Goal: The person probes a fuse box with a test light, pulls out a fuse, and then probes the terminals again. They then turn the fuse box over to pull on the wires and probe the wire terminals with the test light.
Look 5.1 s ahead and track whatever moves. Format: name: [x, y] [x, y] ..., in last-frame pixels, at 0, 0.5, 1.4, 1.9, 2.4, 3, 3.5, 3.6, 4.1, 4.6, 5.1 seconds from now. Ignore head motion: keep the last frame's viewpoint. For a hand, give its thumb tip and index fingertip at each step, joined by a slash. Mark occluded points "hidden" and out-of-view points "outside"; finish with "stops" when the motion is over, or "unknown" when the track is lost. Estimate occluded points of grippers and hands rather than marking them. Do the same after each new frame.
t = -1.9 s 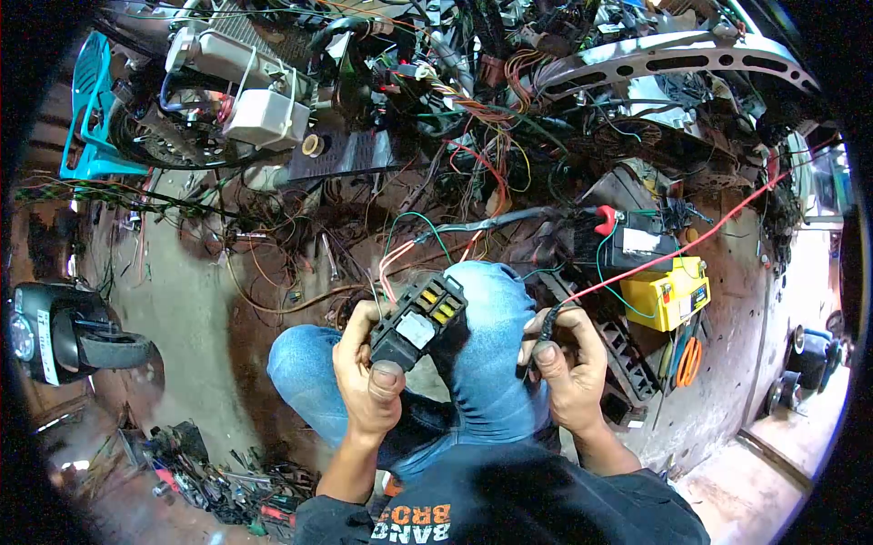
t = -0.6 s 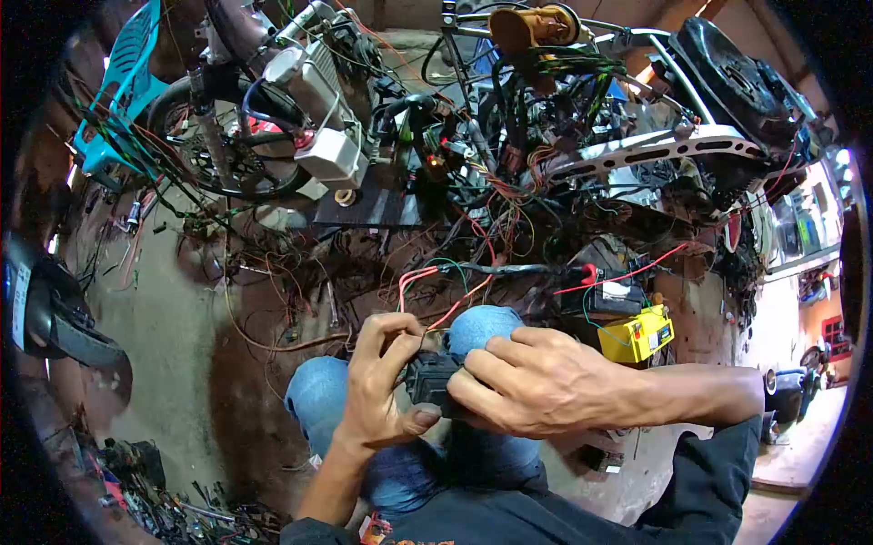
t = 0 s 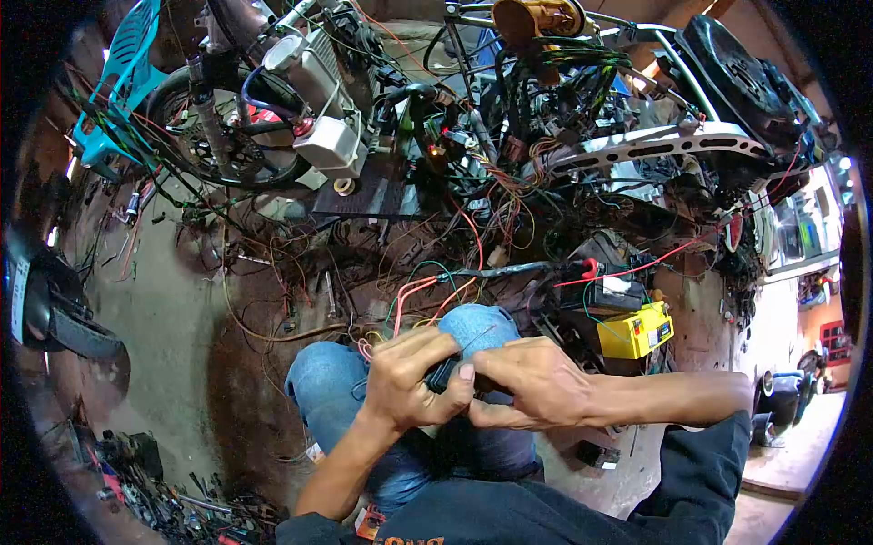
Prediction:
black fuse box with wires: [442, 375] [454, 376] [419, 366] [434, 369] [426, 366] [436, 377] [444, 373] [446, 376] [470, 360] [486, 354] [497, 354]
test light probe with red lead: [540, 287] [540, 287] [540, 287] [540, 287] [540, 287] [540, 287] [548, 369] [527, 367] [534, 364] [543, 366] [539, 370]
small pale grey relay fuse: hidden hidden [551, 377] [500, 461] hidden hidden hidden hidden hidden hidden hidden
left hand: [468, 367]/[452, 354] [478, 370]/[463, 357] [382, 335]/[415, 340] [395, 345]/[425, 343] [381, 332]/[419, 343] [397, 352]/[427, 353] [415, 347]/[434, 351] [418, 349]/[435, 352] [455, 337]/[456, 333] [480, 331]/[473, 329] [495, 327]/[476, 332]
right hand: [471, 406]/[487, 380] [483, 404]/[507, 384] [548, 389]/[544, 372] [507, 470]/[521, 461] [524, 420]/[537, 420] [538, 317]/[549, 306] [512, 388]/[526, 348] [490, 384]/[505, 354] [505, 380]/[505, 354] [509, 380]/[514, 352] [511, 381]/[517, 356]

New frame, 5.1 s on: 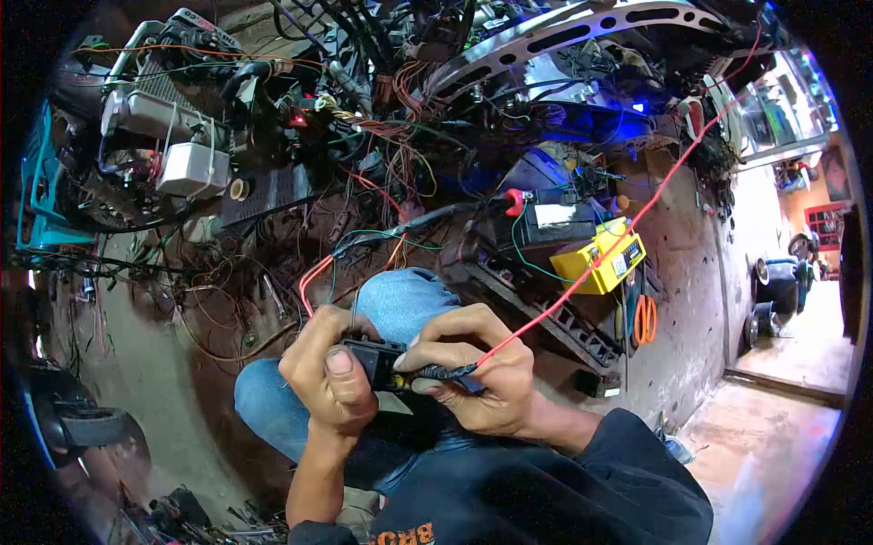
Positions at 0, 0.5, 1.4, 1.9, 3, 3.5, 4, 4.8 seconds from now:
test light probe with red lead: [441, 372] [450, 370] [436, 375] [459, 366] [444, 378] [441, 384] [466, 370] [446, 376]
right hand: [411, 389]/[404, 362] [415, 387]/[407, 354] [406, 380]/[395, 360] [418, 373]/[413, 355] [409, 383]/[400, 365] [406, 383]/[395, 367] [426, 366]/[414, 355] [422, 379]/[402, 353]

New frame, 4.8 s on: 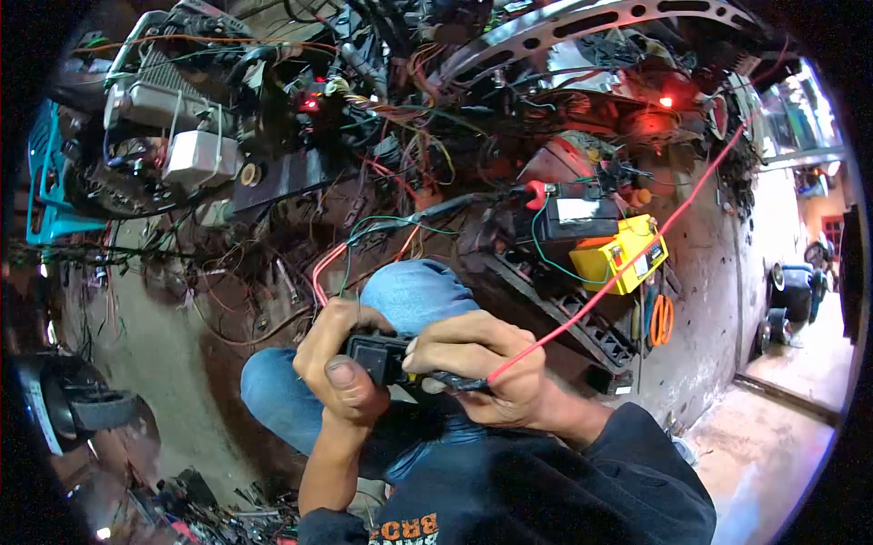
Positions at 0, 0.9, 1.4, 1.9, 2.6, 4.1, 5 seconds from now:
black fuse box with wires: [381, 360] [382, 358] [378, 355] [377, 356] [383, 378] [416, 387] [426, 381]
test light probe with red lead: [457, 381] [468, 378] [460, 398] [454, 394] [517, 415] [488, 379] [515, 382]
left hand: [340, 359]/[377, 324] [337, 360]/[376, 323] [339, 361]/[375, 322] [342, 362]/[375, 326] [387, 448]/[367, 342] [440, 407]/[380, 362] [446, 409]/[390, 375]
right hand: [432, 381]/[411, 357] [436, 373]/[417, 351] [418, 391]/[404, 377] [425, 387]/[398, 369] [452, 419]/[446, 396] [457, 391]/[453, 385] [484, 396]/[479, 388]

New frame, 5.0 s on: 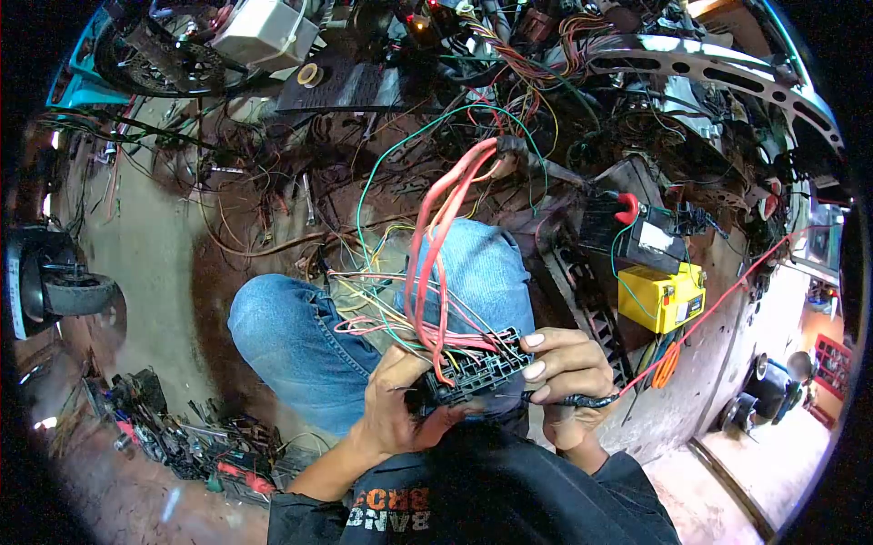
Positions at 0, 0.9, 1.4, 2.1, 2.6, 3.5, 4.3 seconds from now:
black fuse box with wires: [475, 371] [417, 303] [424, 303] [434, 294] [493, 325] [439, 292] [439, 287]
test light probe with red lead: [576, 401] [535, 399] [537, 391] [531, 378] [558, 375] [570, 383] [543, 377]
left hand: [476, 401]/[436, 354] [335, 309]/[401, 293] [344, 311]/[413, 295] [356, 306]/[423, 286] [499, 372]/[437, 317] [361, 293]/[427, 283] [368, 284]/[439, 284]
right hand: [542, 407]/[534, 395] [480, 399]/[499, 377] [484, 387]/[500, 362] [481, 370]/[499, 336] [520, 373]/[538, 346] [514, 379]/[547, 347] [492, 372]/[521, 341]

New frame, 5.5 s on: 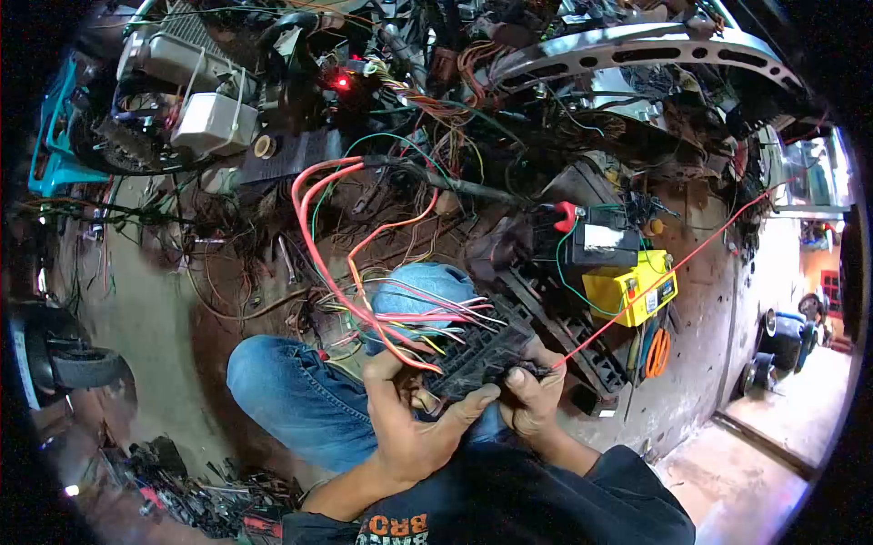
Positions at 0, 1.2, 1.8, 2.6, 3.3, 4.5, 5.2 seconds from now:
black fuse box with wires: [480, 360] [507, 366] [505, 365] [503, 365] [503, 367] [416, 332] [395, 324]
test light probe with red lead: [532, 369] hidden hidden hidden hidden [503, 398] [461, 375]
left hand: [491, 392]/[409, 347] [487, 405]/[467, 375] [497, 403]/[461, 371] [493, 400]/[468, 367] [494, 407]/[465, 379] [352, 351]/[394, 311] [323, 337]/[398, 338]
right hand: [509, 374]/[497, 355] [529, 349]/[513, 339] [518, 362]/[511, 334] [514, 357]/[502, 339] [514, 367]/[508, 347] [445, 395]/[451, 366] [416, 379]/[467, 353]

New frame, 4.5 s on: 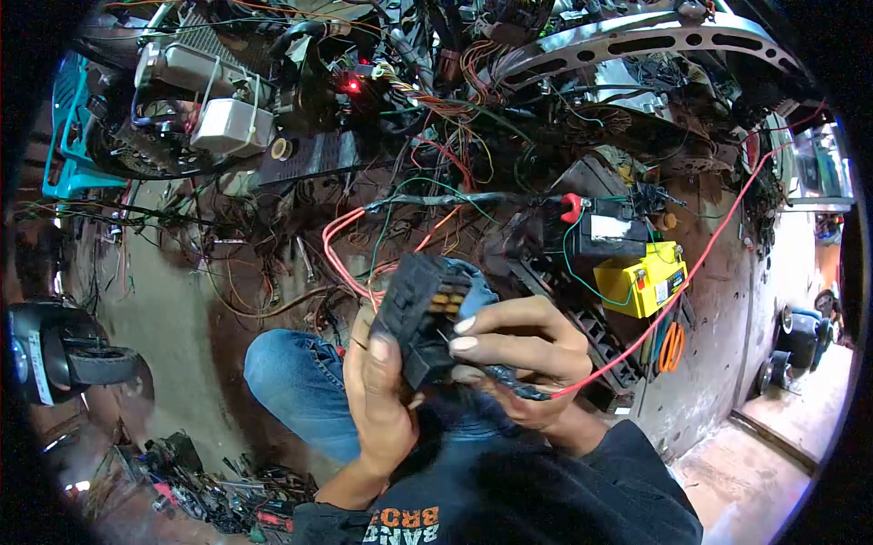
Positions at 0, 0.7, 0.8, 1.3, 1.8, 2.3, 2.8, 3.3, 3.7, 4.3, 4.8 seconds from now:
black fuse box with wires: [423, 316] [404, 310] [403, 309] [399, 301] [396, 299] [394, 299] [398, 300] [395, 300] [385, 305] [350, 311] [305, 295]
test light probe with red lead: [505, 379] [464, 355] [463, 353] [453, 346] [471, 343] [461, 344] [453, 339] [487, 360] [493, 362] [469, 294] [466, 304]
left hand: [362, 331]/[404, 298] [335, 321]/[408, 324] [332, 320]/[406, 324] [336, 310]/[402, 318] [331, 309]/[411, 326] [326, 305]/[404, 324] [328, 309]/[405, 322] [327, 309]/[408, 326] [313, 314]/[407, 310] [280, 330]/[381, 331] [277, 328]/[350, 334]
right hand: [450, 377]/[454, 345] [421, 360]/[468, 332] [418, 356]/[464, 328] [415, 348]/[452, 321] [415, 349]/[466, 316] [413, 346]/[456, 320] [417, 342]/[452, 316] [424, 365]/[483, 345] [426, 368]/[485, 343] [432, 300]/[425, 285] [394, 317]/[388, 294]

